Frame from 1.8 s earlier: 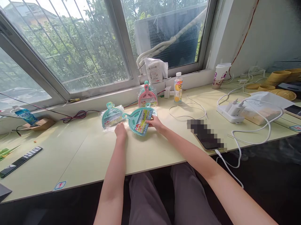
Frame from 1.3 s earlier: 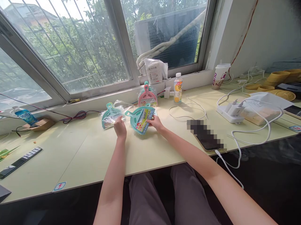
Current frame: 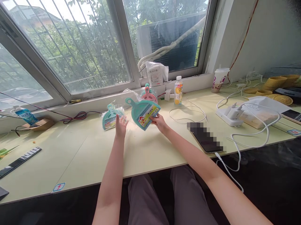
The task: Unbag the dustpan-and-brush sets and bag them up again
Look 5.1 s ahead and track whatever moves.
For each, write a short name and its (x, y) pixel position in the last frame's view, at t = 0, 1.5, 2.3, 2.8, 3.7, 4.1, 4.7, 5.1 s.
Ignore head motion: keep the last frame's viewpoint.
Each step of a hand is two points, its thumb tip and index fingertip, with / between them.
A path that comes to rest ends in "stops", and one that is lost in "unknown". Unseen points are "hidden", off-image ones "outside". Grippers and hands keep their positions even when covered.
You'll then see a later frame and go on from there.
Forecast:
teal dustpan-and-brush set with label: (144, 114) (144, 113) (144, 113) (146, 109) (143, 115) (134, 113) (144, 115) (146, 116)
clear plastic bag: (126, 105) (141, 110) (143, 111) (146, 109) (143, 117) (135, 114) (144, 117) (146, 117)
left hand: (119, 115)/(118, 112) (141, 118)/(141, 115) (140, 119)/(138, 112) (142, 119)/(147, 116) (140, 121)/(142, 119) (130, 120)/(131, 117) (141, 124)/(143, 120) (143, 122)/(143, 117)

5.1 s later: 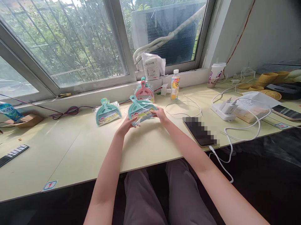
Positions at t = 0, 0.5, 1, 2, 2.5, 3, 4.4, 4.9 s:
teal dustpan-and-brush set with label: (142, 111) (142, 105) (139, 108) (109, 115) (108, 112) (108, 111) (109, 108) (109, 108)
clear plastic bag: (142, 112) (142, 106) (139, 109) (109, 116) (108, 112) (108, 111) (108, 108) (108, 108)
teal dustpan: hidden hidden hidden (143, 110) (143, 110) (143, 110) (143, 111) (137, 113)
small teal hand brush: hidden hidden hidden (144, 109) (144, 109) (144, 109) (143, 110) (137, 113)
clear plastic bag: hidden hidden hidden (143, 111) (143, 111) (143, 111) (144, 111) (138, 114)
left hand: (138, 118)/(138, 112) (135, 112)/(136, 112) (133, 115)/(132, 115) (102, 124)/(100, 126) (101, 119)/(95, 119) (114, 119)/(112, 115) (116, 112)/(117, 110) (130, 111)/(131, 112)
right hand: (150, 111)/(151, 109) (152, 109)/(155, 108) (148, 112)/(153, 110) (147, 119)/(146, 117) (151, 116)/(152, 110) (150, 116)/(152, 110) (152, 114)/(154, 105) (149, 114)/(143, 113)

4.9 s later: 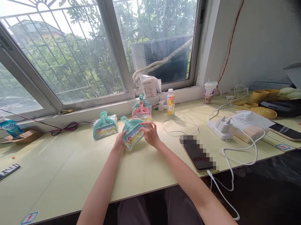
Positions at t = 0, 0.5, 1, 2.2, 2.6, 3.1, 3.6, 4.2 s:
teal dustpan: (133, 131) (133, 128) (140, 128) (134, 132) (139, 133) (135, 140) (133, 144) (133, 144)
small teal hand brush: (133, 131) (133, 127) (140, 128) (135, 133) (139, 135) (149, 131) (157, 141) (158, 142)
colourful label card: (135, 137) (138, 133) (144, 130) (169, 121) (186, 127) stops
clear plastic bag: (134, 133) (134, 130) (139, 131) (98, 152) stops
left hand: (127, 129)/(128, 130) (125, 130)/(126, 129) (127, 133)/(127, 131) (126, 130)/(127, 133) (134, 130)/(137, 130) (130, 131)/(131, 135) (127, 138)/(127, 138) (126, 137)/(124, 140)
right hand: (146, 132)/(139, 131) (143, 129)/(144, 128) (147, 126)/(150, 123) (169, 121)/(163, 123) (141, 129)/(141, 130) (150, 120)/(148, 125) (156, 131)/(157, 132) (153, 135)/(157, 132)

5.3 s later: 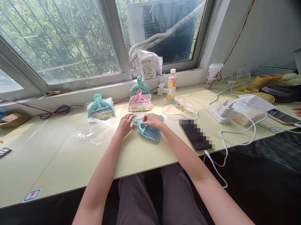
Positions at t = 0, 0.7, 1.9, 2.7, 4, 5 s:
teal dustpan: (150, 128) (147, 125) (136, 117) (135, 116) (133, 113) (136, 113)
small teal hand brush: (149, 129) (148, 127) (138, 119) (137, 117) (133, 112) (136, 112)
colourful label card: (187, 111) (187, 111) (183, 109) (148, 111) (139, 114) (140, 114)
clear plastic bag: (92, 133) (92, 133) (92, 133) (92, 133) (92, 133) (113, 108)
left hand: (133, 124)/(137, 117) (132, 120)/(136, 114) (133, 118)/(132, 114) (134, 115)/(134, 113) (127, 112)/(131, 111) (115, 119)/(118, 115)
right hand: (142, 123)/(145, 122) (141, 121)/(142, 120) (168, 110)/(172, 107) (147, 110)/(144, 109) (141, 114)/(142, 113) (144, 113)/(143, 111)

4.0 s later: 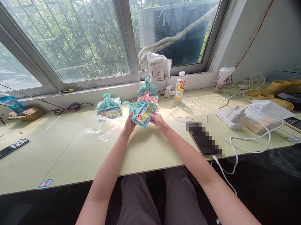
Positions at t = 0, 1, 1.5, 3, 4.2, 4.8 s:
teal dustpan: (141, 112) (143, 113) (143, 115) (147, 106) (143, 111) (144, 109)
small teal hand brush: (140, 112) (143, 112) (143, 115) (148, 105) (143, 110) (145, 108)
colourful label card: (146, 114) (148, 114) (148, 116) (152, 110) (148, 114) (149, 112)
clear plastic bag: (99, 131) (122, 107) (118, 105) (127, 97) (139, 107) (142, 105)
left hand: (135, 111)/(138, 111) (123, 118)/(125, 114) (123, 118)/(126, 112) (119, 109)/(115, 109) (138, 114)/(140, 111) (143, 115)/(143, 112)
right hand: (148, 114)/(148, 113) (151, 114)/(150, 112) (149, 115)/(149, 114) (154, 110)/(155, 109) (149, 113)/(150, 111) (149, 112)/(151, 110)

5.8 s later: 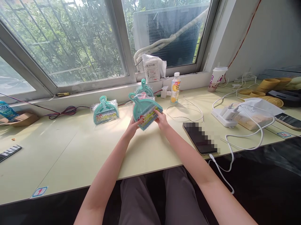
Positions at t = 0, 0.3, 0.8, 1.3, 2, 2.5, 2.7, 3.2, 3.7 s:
teal dustpan: (146, 111) (142, 109) (140, 108) (133, 113) (139, 107) (144, 107) (145, 105) (136, 111) (135, 114)
small teal hand brush: (146, 111) (143, 109) (140, 108) (134, 111) (140, 106) (144, 106) (146, 104) (136, 111) (135, 114)
colourful label card: (149, 117) (146, 114) (144, 113) (138, 117) (143, 112) (146, 112) (148, 110) (139, 116) (137, 118)
clear plastic bag: (144, 108) (141, 106) (139, 105) (134, 110) (140, 107) (144, 107) (145, 106) (137, 115) (136, 116)
left hand: (144, 119)/(141, 112) (141, 118)/(138, 110) (137, 117)/(136, 111) (122, 113)/(131, 109) (139, 115)/(145, 111) (131, 111)/(140, 109) (137, 113)/(142, 109) (130, 118)/(131, 114) (129, 119)/(131, 115)
right hand: (154, 110)/(156, 111) (153, 108)/(153, 109) (148, 111)/(149, 109) (143, 113)/(143, 112) (147, 110)/(148, 109) (151, 111)/(151, 108) (152, 110)/(153, 106) (149, 112)/(147, 113) (148, 113)/(147, 114)

